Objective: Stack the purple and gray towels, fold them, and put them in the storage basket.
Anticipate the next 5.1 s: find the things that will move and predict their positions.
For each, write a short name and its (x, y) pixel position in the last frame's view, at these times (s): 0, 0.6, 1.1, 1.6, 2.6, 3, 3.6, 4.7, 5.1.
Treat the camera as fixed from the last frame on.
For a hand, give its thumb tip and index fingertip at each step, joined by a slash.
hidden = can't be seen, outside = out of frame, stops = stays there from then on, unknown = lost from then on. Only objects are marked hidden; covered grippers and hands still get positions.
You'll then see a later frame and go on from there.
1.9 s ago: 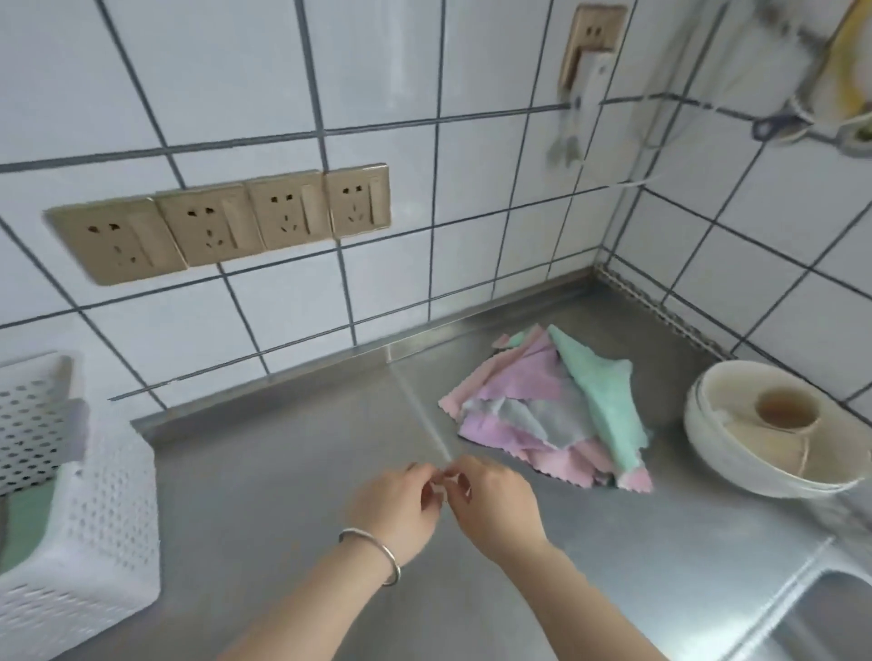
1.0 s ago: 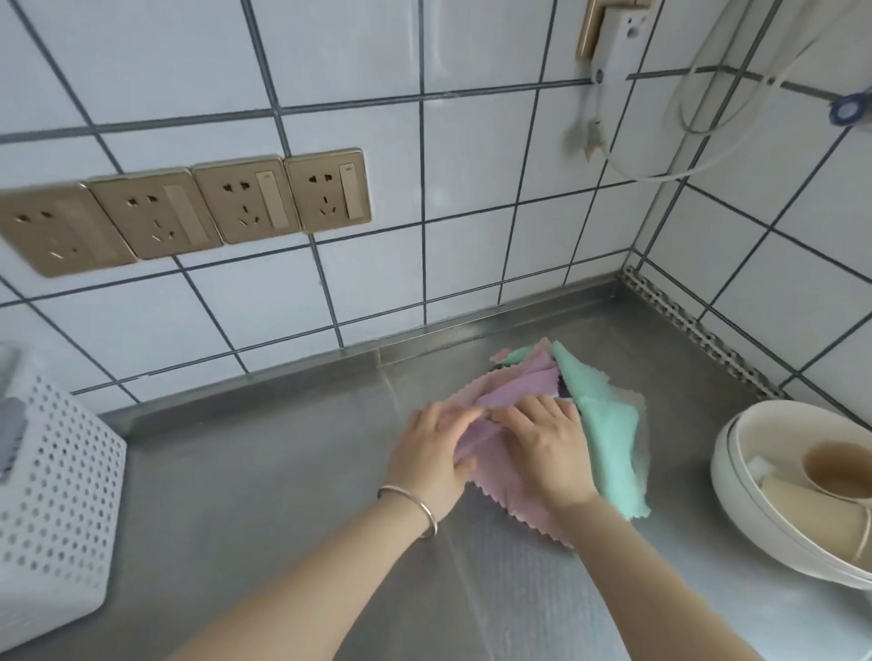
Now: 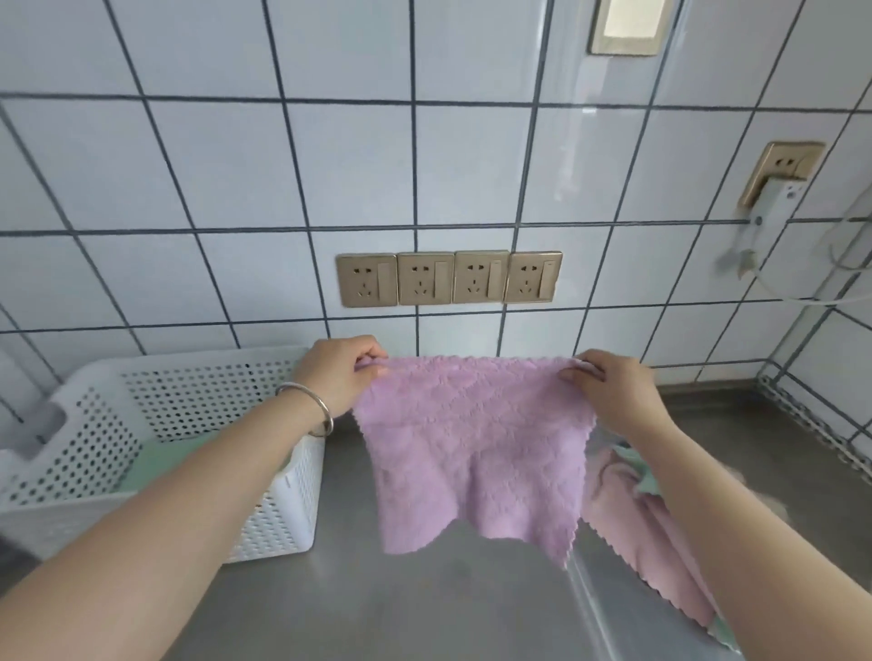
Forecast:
purple and gray towel: (477, 450) (437, 558) (440, 603) (441, 593) (441, 577) (442, 587) (441, 621) (426, 658) (425, 660)
left hand: (385, 366)/(386, 366) outside/(351, 659) (360, 583)/(369, 584) (350, 522)/(358, 537) outside outside (334, 623)/(345, 630) (325, 618)/(322, 620) (316, 626)/(303, 628)
right hand: (564, 367)/(567, 377) (543, 617)/(518, 630) (518, 578)/(519, 596) (525, 521)/(523, 532) outside outside (554, 601)/(567, 629) (517, 589)/(517, 605) (524, 595)/(548, 588)

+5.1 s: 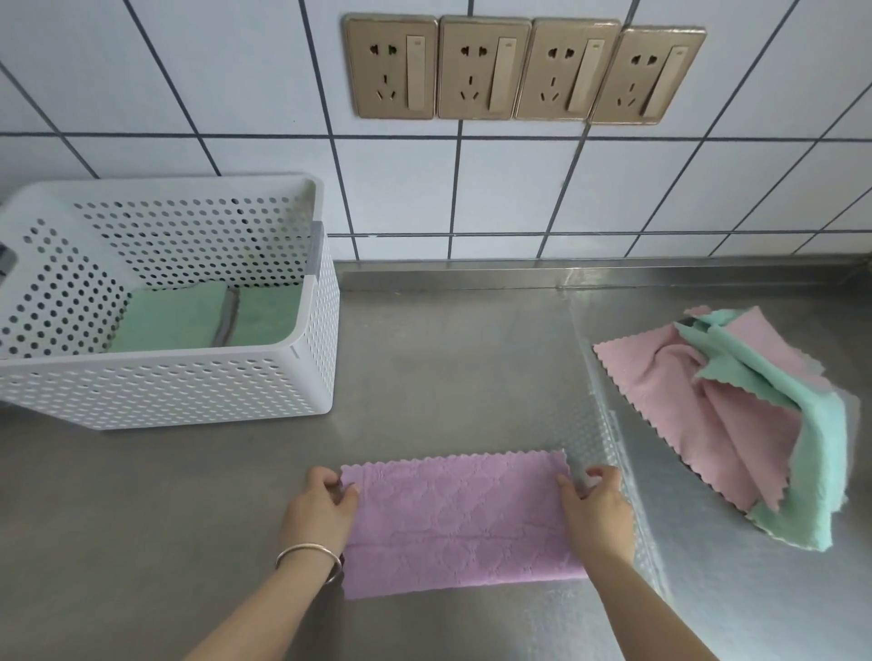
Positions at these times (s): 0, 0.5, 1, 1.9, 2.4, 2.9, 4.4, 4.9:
purple and gray towel: (458, 523) (458, 517) (465, 516) (405, 526) (400, 524) (407, 525) (120, 240) (166, 307)
left hand: (348, 484)/(335, 485) (471, 570)/(471, 495) (479, 557)/(479, 487) (356, 506)/(362, 528) (344, 511)/(347, 504) (401, 556)/(391, 499) outside/(5, 249) (103, 275)/(105, 282)
right hand: (565, 476)/(590, 471) (540, 538)/(568, 527) (571, 540)/(575, 546) (463, 578)/(438, 499) (451, 579)/(429, 500) (411, 535)/(425, 480) (195, 226)/(202, 227) (211, 297)/(206, 289)

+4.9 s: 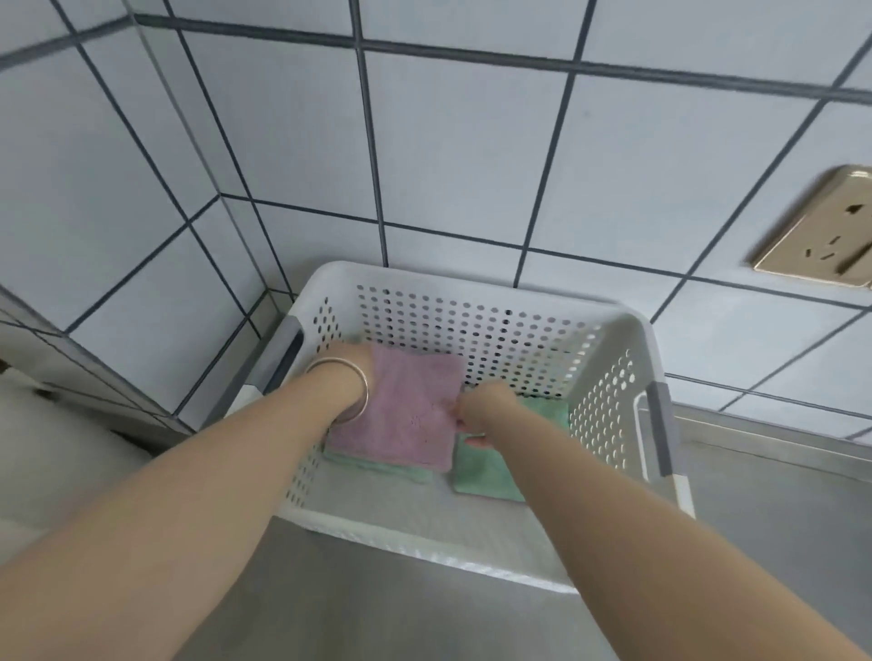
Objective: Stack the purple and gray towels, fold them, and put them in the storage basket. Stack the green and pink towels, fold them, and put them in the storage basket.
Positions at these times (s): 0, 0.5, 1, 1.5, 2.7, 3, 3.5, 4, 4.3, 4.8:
purple and gray towel: (402, 406) (398, 414) (399, 419) (415, 421) stops
left hand: (350, 357)/(341, 357) (363, 379)/(352, 375) (390, 438)/(387, 396) (513, 351)/(525, 359) outside outside outside outside outside outside
right hand: (454, 408)/(459, 404) (449, 414)/(450, 418) (412, 449)/(409, 392) (542, 357)/(527, 359) outside outside outside outside outside outside

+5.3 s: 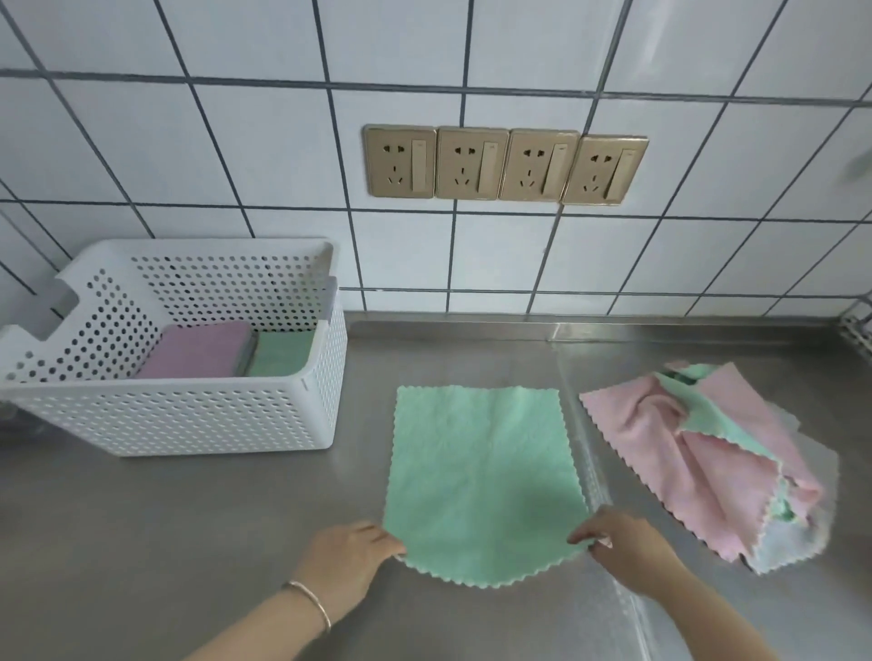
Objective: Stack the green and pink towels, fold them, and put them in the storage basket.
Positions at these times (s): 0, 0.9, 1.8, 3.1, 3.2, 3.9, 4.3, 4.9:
green and pink towel: (484, 480) (480, 504) (480, 495) (467, 552) (464, 548) (460, 540) stops
left hand: (366, 598)/(395, 585) (383, 419)/(387, 425) (419, 620)/(427, 569) (358, 534)/(350, 551) (358, 520)/(359, 536) (362, 488)/(361, 484) (359, 486)/(363, 496) (457, 581)/(452, 527)
right hand: (593, 551)/(563, 554) (568, 445)/(569, 455) (514, 611)/(508, 562) (566, 538)/(560, 541) (559, 523)/(553, 528) (545, 487)/(545, 490) (544, 482)/(549, 489) (533, 543)/(563, 535)

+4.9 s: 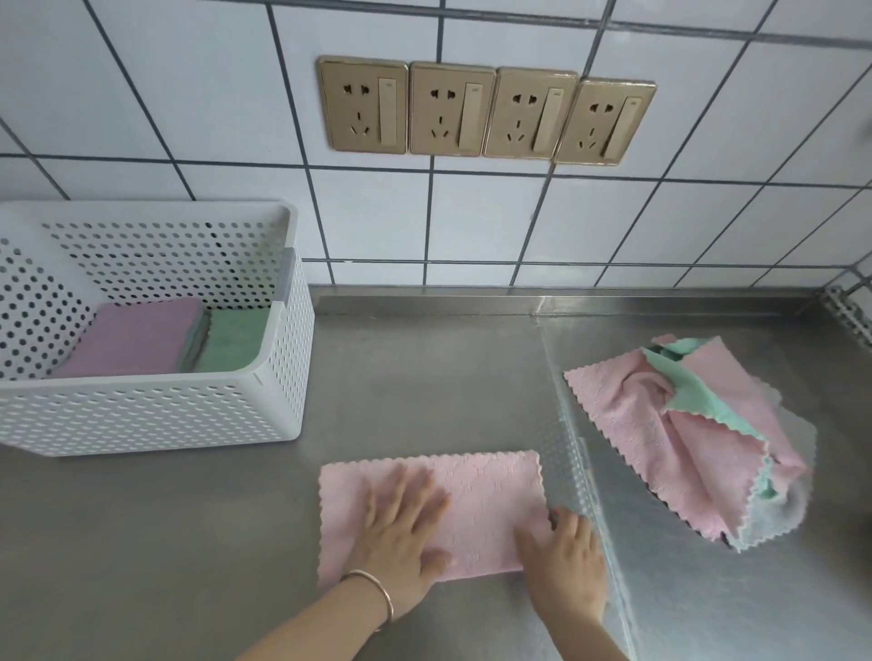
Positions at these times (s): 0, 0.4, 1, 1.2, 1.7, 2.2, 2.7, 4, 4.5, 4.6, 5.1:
green and pink towel: (439, 518) (441, 521) (425, 510) (395, 508) (380, 519) (381, 522) (385, 516) (76, 231) (218, 317) (223, 321) (236, 340)
left hand: (439, 568)/(433, 510) (457, 565)/(457, 494) (449, 485)/(442, 483) (421, 495)/(414, 523) (340, 514)/(333, 476) (323, 509)/(324, 491) (381, 537)/(382, 472) outside/(25, 242) (186, 318)/(180, 324) (194, 323)/(185, 331) (216, 330)/(215, 314)
right hand: (518, 526)/(548, 515) (535, 527)/(555, 536) (487, 540)/(486, 519) (428, 569)/(416, 528) (426, 604)/(404, 491) (417, 588)/(411, 515) (399, 515)/(411, 465) (171, 221)/(167, 247) (269, 290)/(281, 284) (266, 296)/(278, 299) (275, 310)/(285, 306)

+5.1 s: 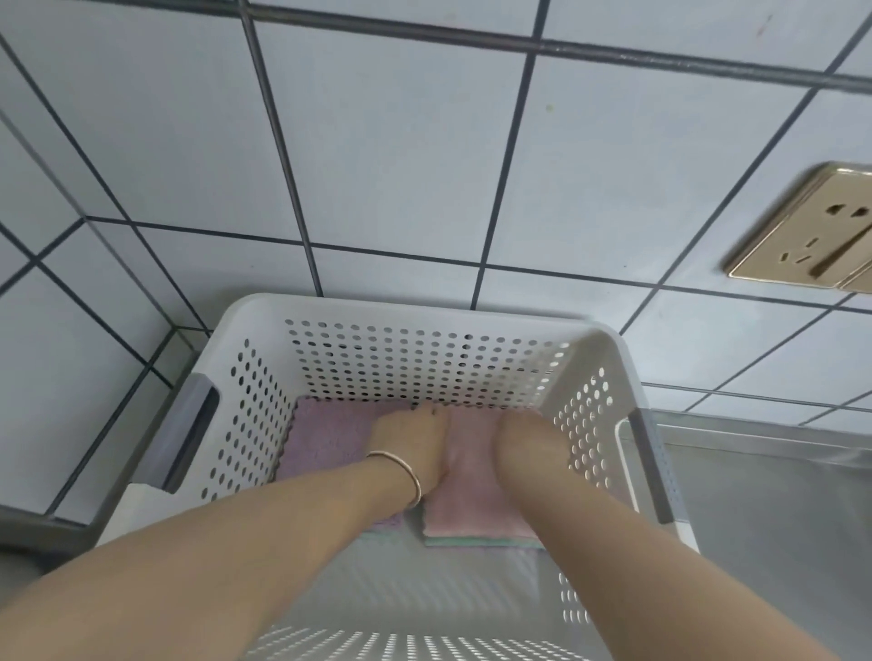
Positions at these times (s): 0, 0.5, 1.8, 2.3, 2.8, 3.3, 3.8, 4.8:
left hand: (441, 454)/(433, 426) (472, 423)/(467, 420) outside outside outside outside (613, 625)/(625, 636) outside
right hand: (518, 437)/(514, 423) (495, 433)/(489, 424) outside outside outside outside outside outside

